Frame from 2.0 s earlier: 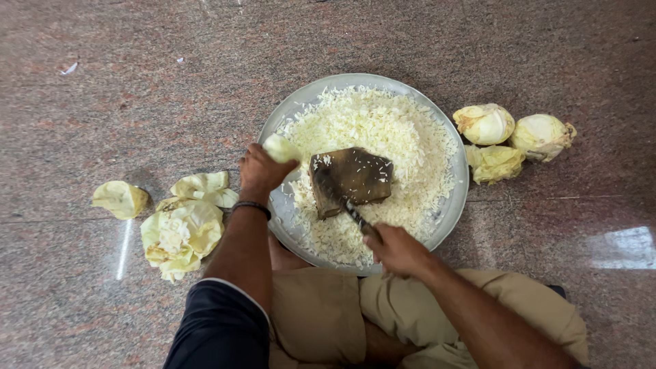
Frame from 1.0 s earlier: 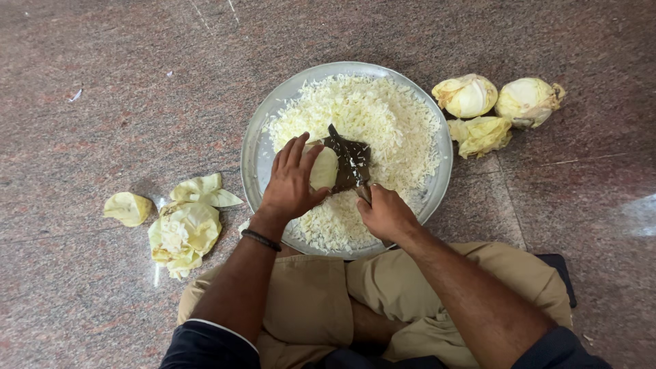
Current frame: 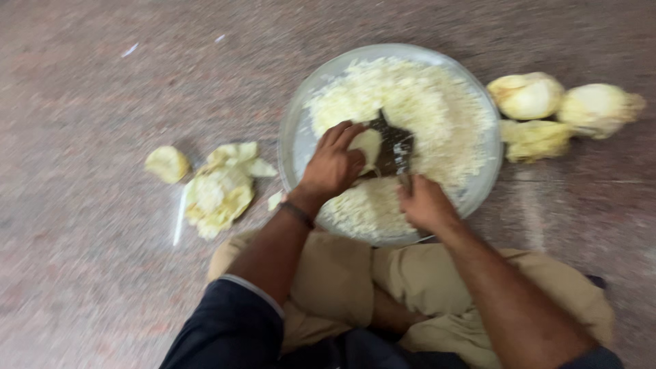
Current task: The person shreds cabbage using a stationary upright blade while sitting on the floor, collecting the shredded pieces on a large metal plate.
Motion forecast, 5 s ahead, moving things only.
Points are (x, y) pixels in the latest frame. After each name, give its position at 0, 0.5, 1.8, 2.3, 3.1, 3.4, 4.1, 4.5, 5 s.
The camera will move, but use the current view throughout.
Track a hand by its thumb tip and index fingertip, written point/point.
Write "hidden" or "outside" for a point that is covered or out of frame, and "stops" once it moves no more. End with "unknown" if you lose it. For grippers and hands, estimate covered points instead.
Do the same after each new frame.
dark-bladed knife: (400, 162) (396, 162) (369, 180) (368, 173) (388, 175) (391, 172) (371, 179) (380, 168) (379, 166)
pale cabbage wedge: hidden hidden hidden (324, 137) (293, 168) stops
left hand: (360, 165)/(359, 164) (323, 151)/(317, 125) (354, 159)/(344, 134) (335, 148)/(313, 123) (373, 159)/(366, 125) (368, 146)/(363, 130) (367, 144)/(361, 131) (358, 140)/(359, 130) (362, 137)/(357, 130)
right hand: (397, 187)/(404, 191) (393, 189)/(402, 192) (369, 207)/(380, 194) (372, 195)/(379, 203) (385, 194)/(395, 197) (388, 197)/(391, 205) (364, 202)/(380, 200) (374, 192)/(386, 190) (377, 194)/(385, 198)

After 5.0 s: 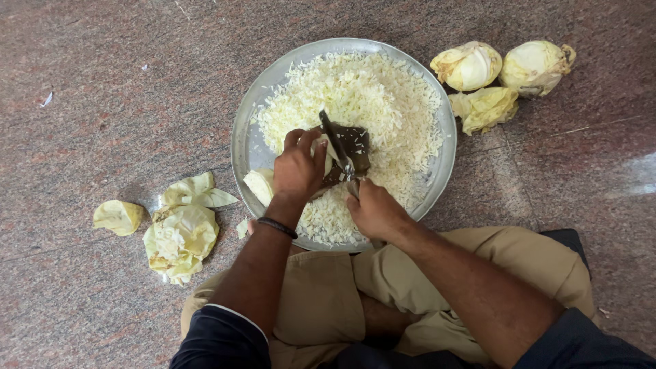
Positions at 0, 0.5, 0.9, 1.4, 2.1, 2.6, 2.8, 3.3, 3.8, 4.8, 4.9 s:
dark-bladed knife: (346, 167) (350, 168) (349, 171) (336, 182) (376, 115) (364, 117) (357, 137) (346, 153) (349, 150) (346, 169) (346, 169)
left hand: (323, 142)/(317, 136) (322, 147)/(314, 132) (320, 147)/(314, 136) (317, 148)/(310, 138) (293, 144)/(315, 122) (311, 156)/(324, 145) (317, 167)/(312, 138) (321, 161)/(319, 128) (317, 166)/(329, 132) (325, 147)/(323, 141) (327, 144)/(324, 138)
right hand: (350, 196)/(360, 198) (352, 197)/(365, 198) (351, 195)/(361, 195) (335, 202)/(350, 192) (369, 146)/(379, 153) (360, 149)/(373, 154) (362, 168)/(375, 167) (361, 182)/(372, 170) (361, 180)/(372, 172) (348, 198)/(357, 198) (350, 202)/(357, 200)

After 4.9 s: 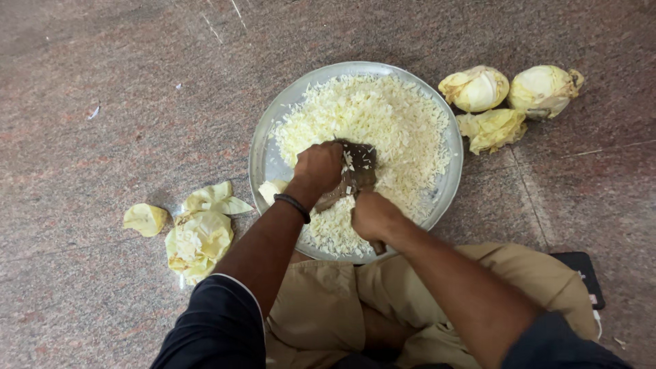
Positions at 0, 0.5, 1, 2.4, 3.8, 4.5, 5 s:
left hand: (337, 162)/(335, 157) (333, 166)/(330, 160) (335, 167)/(331, 160) (331, 170)/(326, 164) (328, 168)/(324, 160) (330, 169)/(321, 156) (325, 166)/(320, 153)

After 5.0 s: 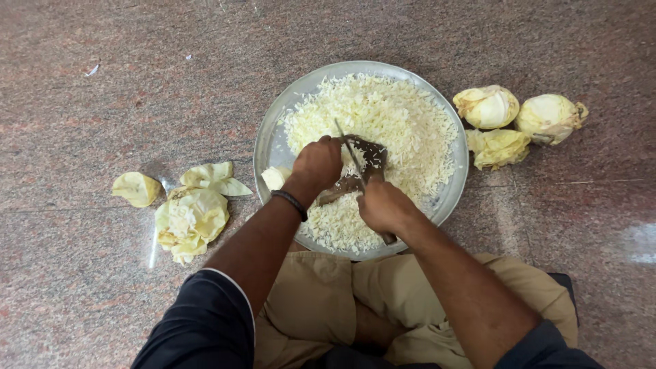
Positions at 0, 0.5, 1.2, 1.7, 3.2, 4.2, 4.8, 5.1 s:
dark-bladed knife: (360, 174) (355, 176) (357, 180) (357, 178) (356, 184) (354, 184) (350, 186) (358, 169)
left hand: (336, 157)/(332, 143) (339, 163)/(337, 146) (334, 160)/(330, 144) (338, 161)/(332, 145) (335, 164)/(330, 152) (337, 165)/(328, 157) (334, 162)/(328, 148) (334, 174)/(319, 153)
right hand: (362, 201)/(376, 202) (357, 200)/(369, 204) (365, 208)/(376, 211) (363, 211)/(374, 214) (367, 210)/(374, 203) (368, 213)/(380, 211) (358, 213)/(363, 203) (361, 196)/(376, 181)

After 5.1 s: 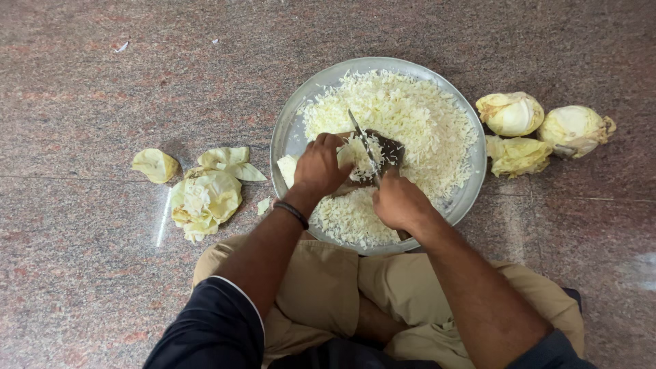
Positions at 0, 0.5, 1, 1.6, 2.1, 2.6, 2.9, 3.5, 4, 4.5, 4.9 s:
dark-bladed knife: (373, 166) (367, 177) (369, 178) (364, 180) (365, 179) (366, 173) (371, 167) (366, 180) stops
peeled cabbage chunk: (350, 156) (349, 162) (354, 168) (352, 168) (353, 168) (353, 164) (350, 163) (351, 169) stops
left hand: (349, 169)/(336, 147) (348, 169)/(342, 155) (347, 165)/(340, 156) (350, 166)/(341, 157) (350, 163)/(339, 158) (356, 177)/(341, 152) (352, 177)/(340, 147) (346, 171)/(342, 161) stops
right hand: (374, 193)/(390, 179) (383, 209)/(393, 198) (384, 212)/(389, 202) (375, 208)/(382, 197) (373, 205)/(384, 198) (372, 197)/(383, 192) (382, 198)/(397, 181) (384, 209)/(391, 195) (388, 217)/(392, 201) (380, 212)/(385, 199) (380, 213)/(385, 201)

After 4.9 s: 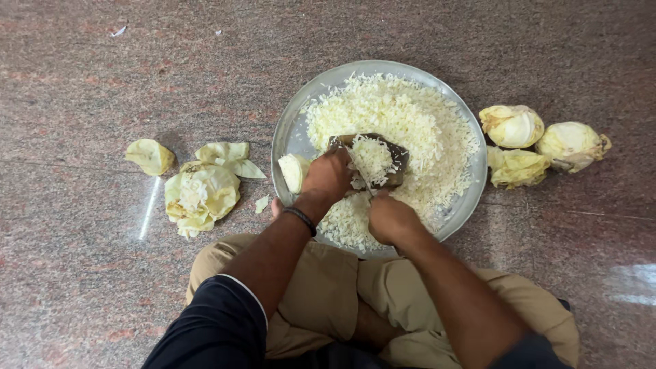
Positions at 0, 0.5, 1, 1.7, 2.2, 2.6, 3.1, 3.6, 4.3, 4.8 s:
dark-bladed knife: (367, 184) (376, 174) (369, 185) (364, 182) (366, 185) (366, 185) (368, 192) (360, 190) (360, 189) (386, 188)
left hand: (353, 172)/(344, 163) (351, 173)/(349, 157) (348, 167)/(343, 164) (349, 166)/(342, 164) (343, 165)/(343, 166) (348, 167)/(343, 165) (342, 167)/(338, 168) (337, 167)/(337, 167) (337, 167)/(336, 168) (309, 140)/(310, 138)
right hand: (383, 215)/(388, 203) (385, 206)/(398, 193) (383, 212)/(389, 200) (379, 215)/(385, 201) (381, 216)/(389, 199) (380, 215)/(387, 206) (383, 225)/(390, 212) (382, 218)/(386, 202) (373, 217)/(382, 209) (399, 217)/(410, 221)

